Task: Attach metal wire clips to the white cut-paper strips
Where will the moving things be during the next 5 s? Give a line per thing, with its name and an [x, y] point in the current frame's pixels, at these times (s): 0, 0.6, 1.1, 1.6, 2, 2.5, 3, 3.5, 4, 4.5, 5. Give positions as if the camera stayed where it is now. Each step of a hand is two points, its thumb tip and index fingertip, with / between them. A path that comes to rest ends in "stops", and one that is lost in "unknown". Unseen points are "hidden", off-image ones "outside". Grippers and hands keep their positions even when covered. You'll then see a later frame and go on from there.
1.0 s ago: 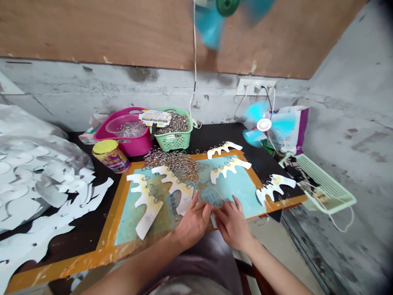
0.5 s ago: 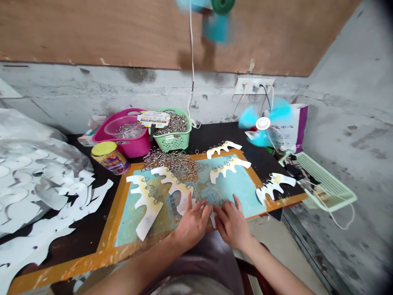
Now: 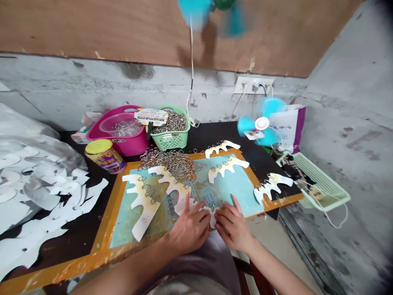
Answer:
white cut-paper strip with wire clips: [212, 217] [217, 212] [215, 206] [219, 208] [224, 215] [236, 211] [214, 210] stops
smartphone: [273, 215] hidden hidden [276, 212] [309, 229] [287, 210] [265, 205] [260, 209] [258, 210] stops
left hand: [210, 225]/[212, 221] [213, 232]/[215, 218] [210, 226]/[212, 219] [213, 232]/[216, 216] [207, 228]/[218, 217] [223, 225]/[234, 215] [245, 215]/[256, 202] [246, 216]/[256, 201] [247, 217]/[254, 199] [243, 218]/[253, 202] [242, 216]/[251, 198]
right hand: [218, 225]/[213, 220] [255, 216]/[252, 210] unknown

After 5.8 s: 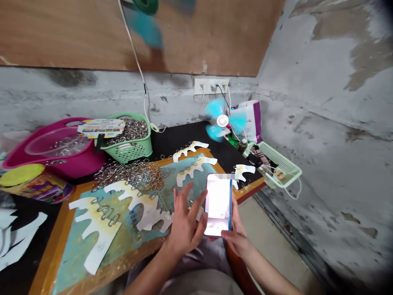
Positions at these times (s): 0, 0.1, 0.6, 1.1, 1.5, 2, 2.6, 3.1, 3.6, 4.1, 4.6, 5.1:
left hand: [203, 213]/[207, 193] [203, 212]/[207, 192] [207, 202]/[207, 180] [203, 207]/[204, 184] [205, 207]/[207, 185] [199, 216]/[204, 195] [199, 237]/[211, 220] [202, 241]/[216, 225] [207, 239]/[221, 220] [199, 240]/[211, 223] [200, 237]/[210, 218] [202, 243]/[215, 228]
right hand: [223, 233]/[229, 194] [223, 233]/[229, 194] [223, 235]/[229, 195] [221, 235]/[228, 195] [221, 234]/[227, 194] [222, 233]/[229, 194] [225, 226]/[229, 194] [222, 218]/[228, 194] [222, 224]/[228, 194] [219, 218]/[230, 194] [228, 211]/[227, 194] [222, 217]/[227, 194]

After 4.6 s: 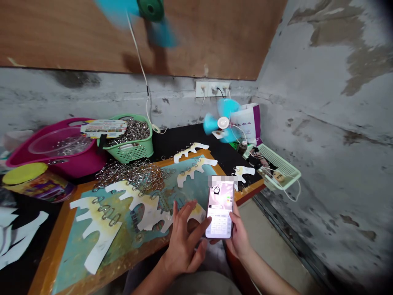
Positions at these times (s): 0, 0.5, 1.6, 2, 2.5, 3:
left hand: [200, 237]/[211, 219] [203, 243]/[216, 228] [201, 237]/[211, 220] [201, 237]/[209, 217] [198, 238]/[207, 221] [203, 237]/[211, 217]
right hand: [229, 212]/[227, 195] [222, 218]/[227, 195] [220, 224]/[225, 197] [225, 214]/[228, 197] stops

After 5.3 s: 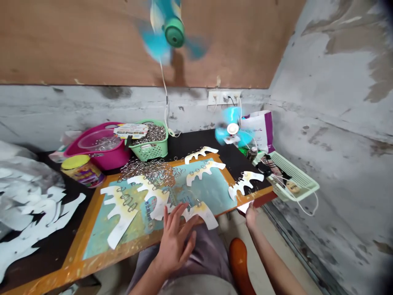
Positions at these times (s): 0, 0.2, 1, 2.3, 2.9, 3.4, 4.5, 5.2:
white cut-paper strip with wire clips: [192, 211] [192, 211] [188, 212] [184, 208] [186, 206] [185, 218] [188, 219] [186, 211]
left hand: [189, 232]/[199, 218] [180, 230]/[188, 222] [185, 212]/[186, 206] [191, 210]/[185, 219] [190, 212]/[178, 222] [187, 215]/[183, 222] [185, 214]/[182, 232] [192, 216]/[184, 222]

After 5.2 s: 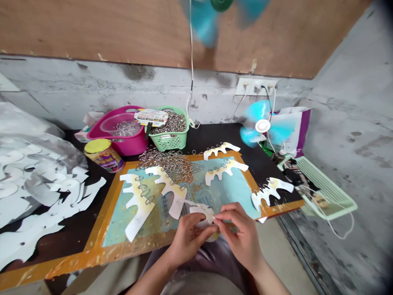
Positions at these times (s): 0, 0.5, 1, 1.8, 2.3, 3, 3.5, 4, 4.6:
white cut-paper strip with wire clips: [208, 217] [209, 219] [211, 214] [207, 213] [206, 209] [205, 222] [211, 213] [208, 213] [207, 215]
left hand: [215, 224]/[205, 229] [213, 222]/[200, 234] [218, 227]/[207, 229] [214, 240]/[205, 228] [208, 209]/[199, 224] [199, 229]/[201, 229] [213, 218]/[210, 222] [213, 212]/[204, 215] [212, 218]/[211, 215]
right hand: [219, 220]/[215, 220] [218, 219]/[215, 221] [216, 216]/[220, 209] [214, 208]/[214, 211] [211, 216]/[217, 226] [212, 220]/[214, 226] [219, 213]/[217, 217] [216, 208]/[211, 209] [216, 207]/[218, 193]

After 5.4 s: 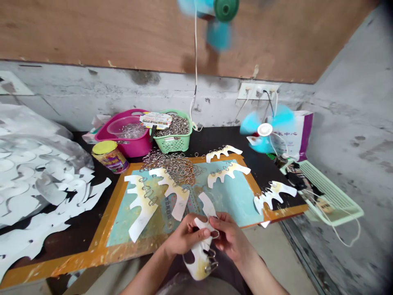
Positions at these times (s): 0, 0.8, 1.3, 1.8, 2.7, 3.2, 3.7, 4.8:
white cut-paper strip with wire clips: [206, 232] [207, 220] [211, 214] [211, 211] [219, 208] [224, 207] [224, 205] [220, 207]
left hand: [211, 232]/[216, 241] [208, 212]/[208, 218] [217, 219]/[214, 213] [219, 217]/[215, 214] [228, 233]/[235, 220] [227, 209]/[236, 202] [229, 207]/[234, 203] [230, 213]/[233, 214]
right hand: [211, 218]/[211, 226] [220, 216]/[212, 208] [224, 217]/[221, 211] [223, 215]/[224, 216] [238, 210]/[234, 215] [238, 211]/[233, 214] [237, 212]/[233, 212] [237, 218]/[233, 221]

